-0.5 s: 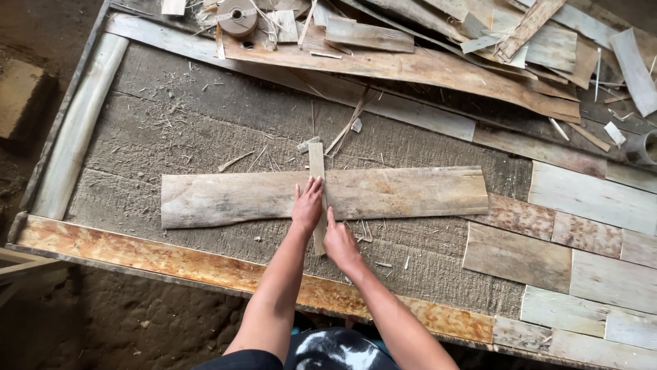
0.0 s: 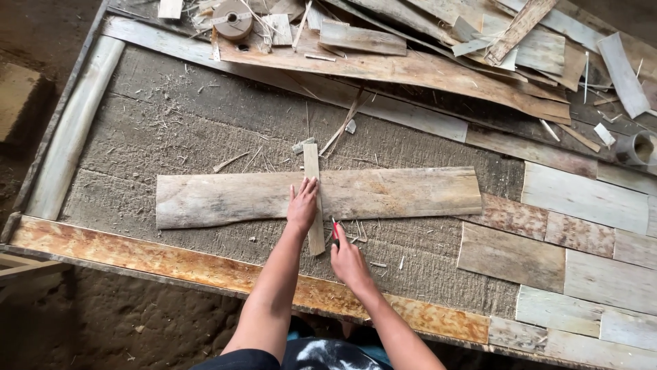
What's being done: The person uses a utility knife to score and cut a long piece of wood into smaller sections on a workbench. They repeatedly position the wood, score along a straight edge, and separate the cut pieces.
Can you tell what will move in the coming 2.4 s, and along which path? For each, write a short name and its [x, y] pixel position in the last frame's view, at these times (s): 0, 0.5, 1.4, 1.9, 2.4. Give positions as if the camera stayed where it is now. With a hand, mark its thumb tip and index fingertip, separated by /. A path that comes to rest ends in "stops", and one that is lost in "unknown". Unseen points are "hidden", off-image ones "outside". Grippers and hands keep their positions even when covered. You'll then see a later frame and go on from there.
red utility knife: [335, 231] [327, 182] [321, 189] [326, 224] [331, 201]
right hand: [333, 251]/[334, 230] [323, 198]/[326, 179] [317, 210]/[318, 188] [328, 254]/[326, 224] [328, 216]/[330, 197]

